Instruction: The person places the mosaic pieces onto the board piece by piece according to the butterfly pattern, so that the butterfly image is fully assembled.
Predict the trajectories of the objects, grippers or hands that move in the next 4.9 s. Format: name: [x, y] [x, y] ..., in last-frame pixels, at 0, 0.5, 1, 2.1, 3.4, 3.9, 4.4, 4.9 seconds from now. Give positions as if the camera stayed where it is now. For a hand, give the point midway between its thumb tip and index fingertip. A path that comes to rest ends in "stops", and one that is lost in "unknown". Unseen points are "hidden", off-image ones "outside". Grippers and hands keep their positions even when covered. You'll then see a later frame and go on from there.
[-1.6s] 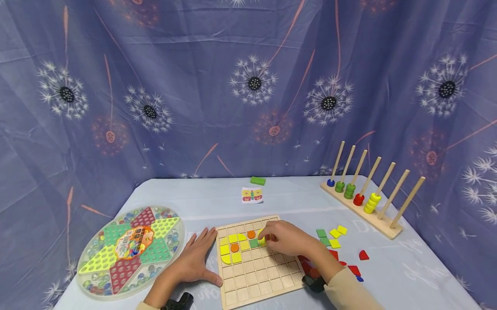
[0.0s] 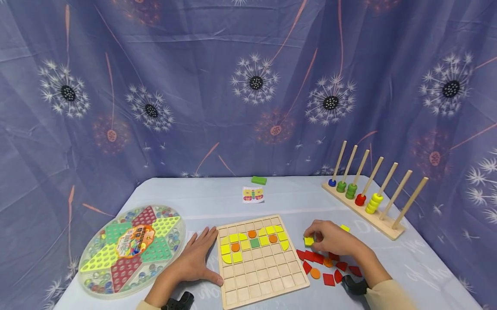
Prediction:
yellow square tile: [309, 241] [268, 248] [247, 255] stops
green square tile: [323, 233] [323, 233] [323, 233] hidden [318, 231] [289, 237] [263, 246] [257, 253]
right hand: [308, 246] [268, 252] [247, 259] [285, 241] [318, 234] [289, 240] [262, 250] [257, 257]

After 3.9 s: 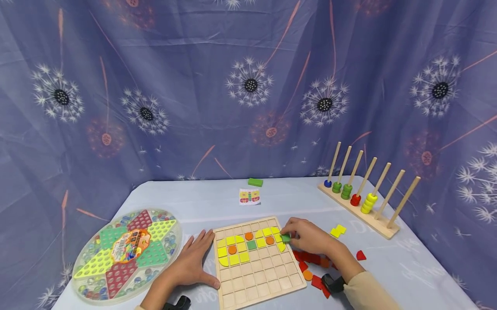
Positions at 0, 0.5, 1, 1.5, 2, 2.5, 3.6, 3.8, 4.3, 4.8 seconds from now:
green square tile: [286, 238] [260, 248] [254, 255] stops
yellow square tile: [335, 232] [335, 232] [335, 232] [335, 232] [336, 232] [336, 232] [334, 234] [331, 234] [306, 237] [279, 242]
right hand: [286, 241] [259, 252] [254, 258] [268, 249] [309, 239] [335, 237] [336, 240] [334, 240] [309, 242] [283, 246]

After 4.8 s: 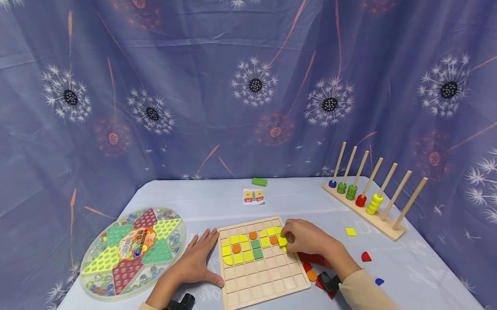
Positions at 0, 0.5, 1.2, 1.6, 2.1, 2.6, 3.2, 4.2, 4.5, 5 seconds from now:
yellow square tile: [283, 242] [268, 248] stops
yellow square tile: [351, 232] [351, 232] [351, 232] [351, 232] [350, 232] [350, 233] [332, 234] [281, 246] [277, 247] [277, 249]
right hand: [286, 246] [271, 253] [280, 245] [307, 234] [335, 226] [349, 237] [331, 238] [282, 250] stops

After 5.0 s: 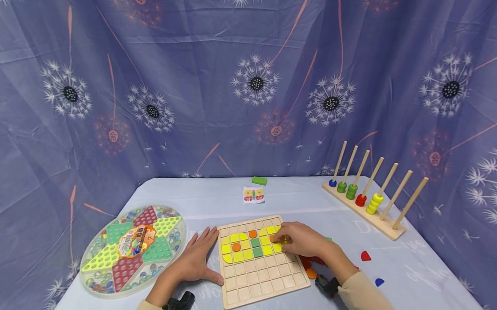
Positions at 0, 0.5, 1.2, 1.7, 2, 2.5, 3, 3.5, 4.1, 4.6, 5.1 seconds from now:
red quarter-circle tile: [301, 253] [301, 253] [300, 252] [300, 250] [296, 247] [278, 253] [259, 260] [243, 262] [237, 266] [236, 262] [229, 271]
right hand: [278, 250] [298, 255] [300, 257] [299, 255] [295, 253] [277, 259] [256, 266] [239, 268] [236, 269] [236, 268] [228, 276]

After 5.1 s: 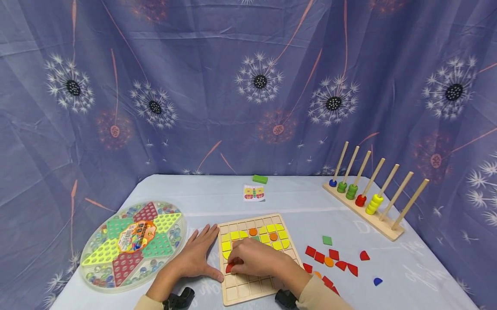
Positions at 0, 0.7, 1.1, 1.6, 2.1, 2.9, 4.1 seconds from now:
red square tile: [311, 251] [311, 251] [311, 251] [311, 251] [311, 251] [308, 246] [240, 262]
right hand: [228, 273] [235, 269] [259, 252] [294, 252] [309, 255] [309, 251] [240, 266]

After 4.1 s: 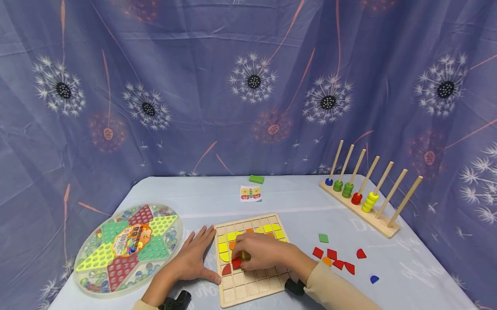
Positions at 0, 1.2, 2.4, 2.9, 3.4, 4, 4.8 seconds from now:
wooden mosaic grid board: [258, 259] [260, 257] [263, 242] stops
yellow square tile: hidden [236, 254] [242, 239] stops
red quarter-circle tile: [227, 270] [229, 268] [234, 251] stops
red square tile: [237, 263] [238, 264] [243, 249] stops
red square tile: [318, 252] [318, 252] [318, 252] [318, 252] [314, 245] [280, 241] [253, 246]
right hand: [237, 267] [242, 266] [299, 240] [316, 258] [317, 250] [285, 244] [255, 250]

